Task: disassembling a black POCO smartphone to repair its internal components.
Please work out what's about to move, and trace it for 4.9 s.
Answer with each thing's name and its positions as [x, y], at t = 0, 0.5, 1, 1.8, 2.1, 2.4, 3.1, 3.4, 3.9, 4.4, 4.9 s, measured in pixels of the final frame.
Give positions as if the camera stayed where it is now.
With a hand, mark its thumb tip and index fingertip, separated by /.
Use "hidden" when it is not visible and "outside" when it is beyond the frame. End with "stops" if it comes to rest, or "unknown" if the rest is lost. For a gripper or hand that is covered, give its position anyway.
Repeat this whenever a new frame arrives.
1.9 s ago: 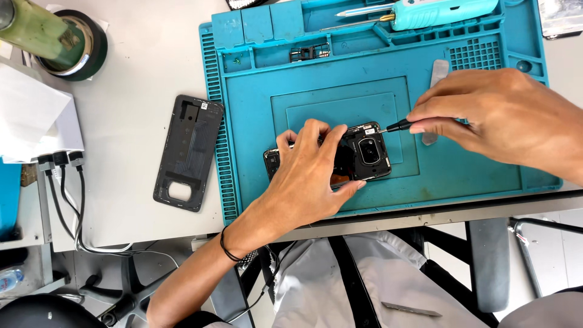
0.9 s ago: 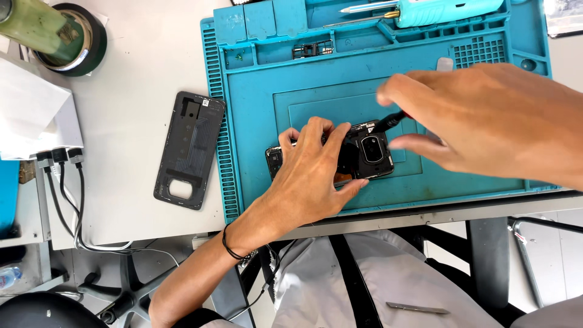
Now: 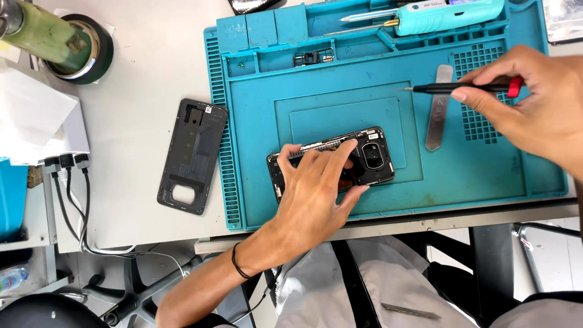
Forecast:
black screwdriver with red cap: [465, 88] [440, 98] stops
left hand: [364, 188]/[355, 145] [362, 184]/[348, 145] [363, 183]/[351, 146] [359, 185]/[350, 146] [358, 187]/[349, 142] [366, 191]/[351, 124] [366, 185]/[351, 137] [370, 186]/[350, 140] [369, 189]/[351, 142] [369, 185]/[360, 128] [366, 184]/[360, 137]
right hand: [456, 97]/[473, 82] [410, 158]/[405, 109] [374, 195]/[343, 136] [369, 190]/[355, 148] [369, 190]/[358, 149] [374, 193]/[357, 138] [387, 184]/[373, 125] [386, 183]/[372, 125] [388, 183]/[374, 126] [384, 175]/[386, 140] [391, 175]/[410, 165]

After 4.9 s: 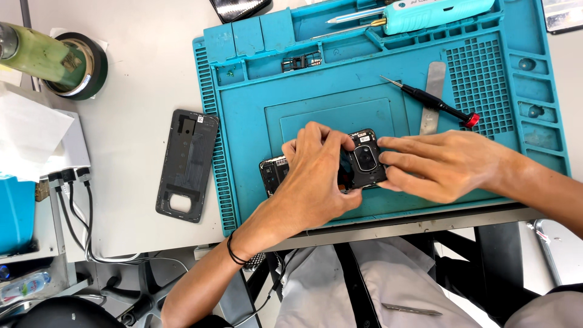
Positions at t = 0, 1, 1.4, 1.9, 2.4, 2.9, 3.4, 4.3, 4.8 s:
black screwdriver with red cap: [430, 100] [430, 100] [432, 94] [469, 90] [422, 99] [416, 96] [414, 92] [402, 124] [395, 133]
left hand: [358, 191]/[350, 144] [363, 184]/[348, 141] [350, 181]/[349, 145] [344, 183]/[353, 144] [351, 190]/[352, 142] [353, 190]/[349, 140] [352, 192]/[352, 145] [352, 191]/[351, 148] [357, 190]/[344, 139]
right hand: [382, 182]/[401, 171] [422, 111]/[437, 92] [445, 101]/[444, 90] [468, 117]/[455, 92] [420, 100]/[406, 110] [407, 107]/[397, 107] [405, 102]/[395, 101] [381, 142]/[387, 109] [407, 147]/[398, 116]

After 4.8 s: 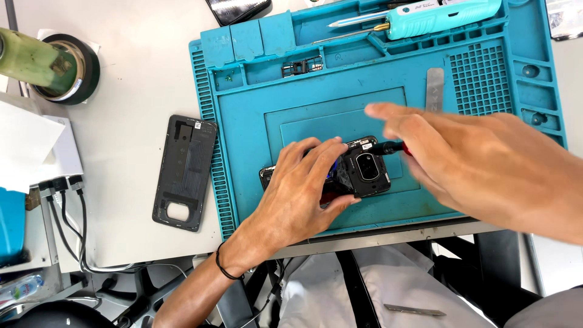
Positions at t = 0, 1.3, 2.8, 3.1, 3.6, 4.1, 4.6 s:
black screwdriver with red cap: [396, 147] [411, 120] [440, 126] [442, 124] [463, 134] [453, 151] [469, 148]
left hand: [356, 200]/[343, 149] [351, 174]/[345, 154] [333, 153]/[326, 124] [296, 141]/[310, 141] [230, 87]/[240, 71] [361, 205]/[358, 160] [371, 192]/[362, 152]
right hand: [408, 159]/[399, 128] [408, 121]/[427, 100] [433, 126]/[461, 101] [441, 125]/[473, 100] [466, 128]/[488, 108] [449, 144]/[475, 129] [468, 146]/[495, 124]

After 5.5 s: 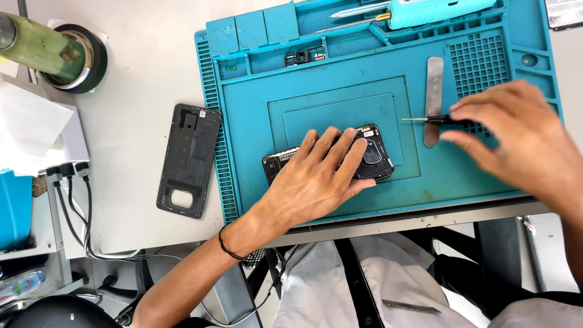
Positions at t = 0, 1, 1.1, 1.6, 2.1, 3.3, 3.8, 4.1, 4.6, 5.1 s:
left hand: [376, 182]/[362, 144] [374, 183]/[362, 143] [370, 181]/[359, 144] [351, 174]/[354, 146] [334, 176]/[353, 148] [251, 82]/[254, 72] [381, 188]/[371, 152] [374, 190]/[362, 149] stops
right hand: [440, 142]/[452, 119] [402, 161]/[386, 152] [402, 161]/[385, 152] [399, 160]/[384, 154] [400, 158]/[387, 154] [400, 159]/[387, 156] [394, 167]/[393, 157] [394, 169]/[389, 159] [388, 178]/[383, 155] [390, 170]/[388, 160]

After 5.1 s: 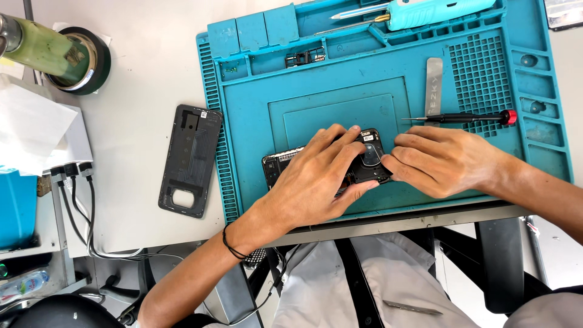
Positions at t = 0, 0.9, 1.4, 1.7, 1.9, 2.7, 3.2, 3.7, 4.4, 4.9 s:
left hand: [375, 186]/[359, 150] [375, 187]/[358, 149] [372, 187]/[357, 152] [370, 188]/[358, 150] [370, 189]/[358, 150] [371, 183]/[354, 160] [374, 183]/[359, 163] [374, 184]/[358, 162] [373, 186]/[355, 164] [372, 186]/[352, 166]
right hand: [390, 167]/[388, 157] [388, 171]/[392, 163] [385, 163]/[392, 160] [353, 133]/[359, 136] [282, 88]/[299, 99] [374, 153]/[367, 145] [376, 181]/[381, 172] [379, 178]/[383, 175] [379, 181]/[383, 176] [378, 177]/[389, 177]

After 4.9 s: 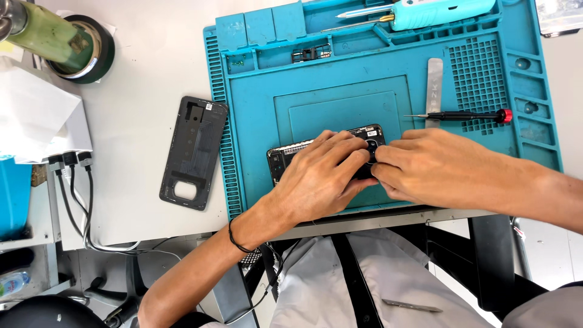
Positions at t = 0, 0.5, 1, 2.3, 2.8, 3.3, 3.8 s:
left hand: [380, 180]/[361, 161] [374, 181]/[362, 161] [375, 182]/[346, 133] [361, 185]/[336, 155] [357, 180]/[347, 177] [355, 182]/[333, 180] [356, 181]/[334, 180]
right hand: [383, 173]/[394, 173] [294, 77]/[311, 88] [294, 72]/[287, 69] [378, 177]/[359, 142] [377, 173]/[371, 145] [373, 184]/[340, 132] [378, 192]/[357, 141]

